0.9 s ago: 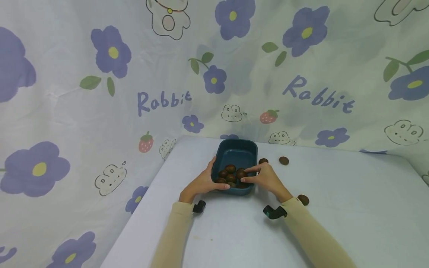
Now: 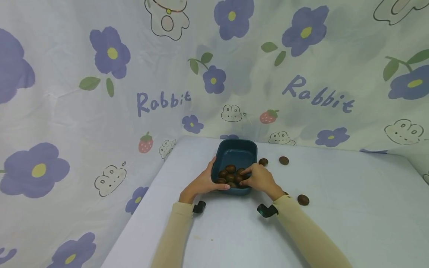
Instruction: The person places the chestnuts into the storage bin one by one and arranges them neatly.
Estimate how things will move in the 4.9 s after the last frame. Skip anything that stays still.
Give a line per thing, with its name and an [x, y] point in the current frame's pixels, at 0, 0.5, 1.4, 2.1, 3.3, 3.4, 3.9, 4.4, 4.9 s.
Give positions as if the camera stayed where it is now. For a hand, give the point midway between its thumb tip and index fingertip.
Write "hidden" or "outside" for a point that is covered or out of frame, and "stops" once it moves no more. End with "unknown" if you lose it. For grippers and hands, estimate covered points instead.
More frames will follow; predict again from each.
brown chestnut: [303, 199] [303, 199] [303, 199] [303, 199] [304, 198] [303, 198] [304, 194] [297, 183] [283, 170]
right hand: [233, 180] [232, 180] [244, 165] [297, 165] [297, 202] [297, 202] [298, 198] [291, 186] [279, 172]

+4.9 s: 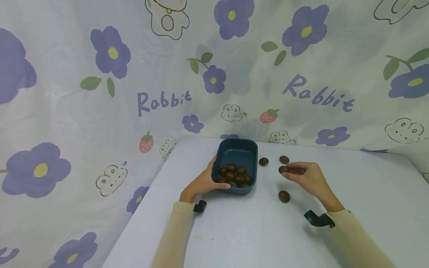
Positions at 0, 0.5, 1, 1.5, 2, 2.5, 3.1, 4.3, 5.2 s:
brown chestnut: [284, 170] [271, 163] [261, 162] [252, 164] [247, 167] [246, 170] [245, 171] stops
right hand: [279, 171] [266, 165] [255, 164] [246, 165] [241, 170] [240, 171] [239, 172] [274, 171] [281, 194]

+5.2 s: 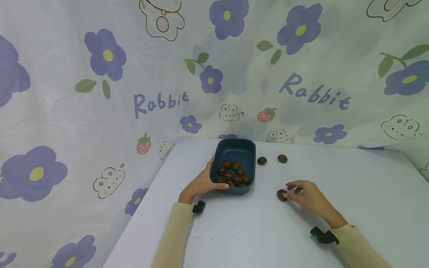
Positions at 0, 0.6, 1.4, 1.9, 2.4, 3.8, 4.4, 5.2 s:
brown chestnut: [282, 195] [282, 194] [276, 184] [262, 173] [250, 166] [239, 168] stops
right hand: [279, 193] [277, 198] [271, 187] [257, 176] [243, 168] [226, 171] [227, 171] [228, 165]

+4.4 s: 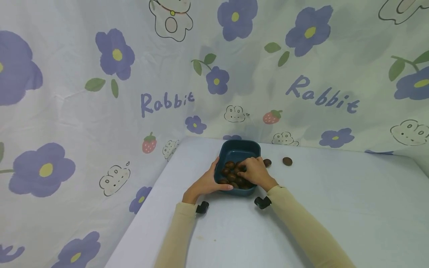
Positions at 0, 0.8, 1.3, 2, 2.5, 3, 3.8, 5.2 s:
brown chestnut: [288, 161] [288, 161] [288, 161] [288, 161] [287, 160] [287, 160] [278, 153] [239, 164]
right hand: [232, 172] [232, 167] [272, 147] [286, 157] [283, 160] [282, 161] [274, 153] [232, 166]

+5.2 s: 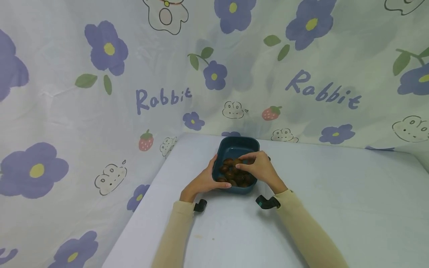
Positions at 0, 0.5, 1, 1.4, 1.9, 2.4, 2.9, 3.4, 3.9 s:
brown chestnut: [238, 162] [226, 167] [223, 170] stops
right hand: [231, 164] [219, 168] [214, 173] [213, 173] [213, 172] [239, 150] [269, 146] [267, 155] [262, 160]

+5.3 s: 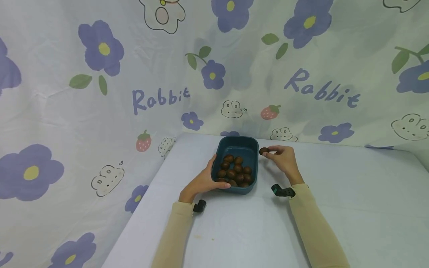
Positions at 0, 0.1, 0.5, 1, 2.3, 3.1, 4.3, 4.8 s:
brown chestnut: [263, 151] [263, 150] [257, 149] [251, 154] [246, 161] stops
right hand: [260, 151] [259, 151] [253, 150] [245, 155] [240, 162] [238, 164] [238, 163] [240, 158]

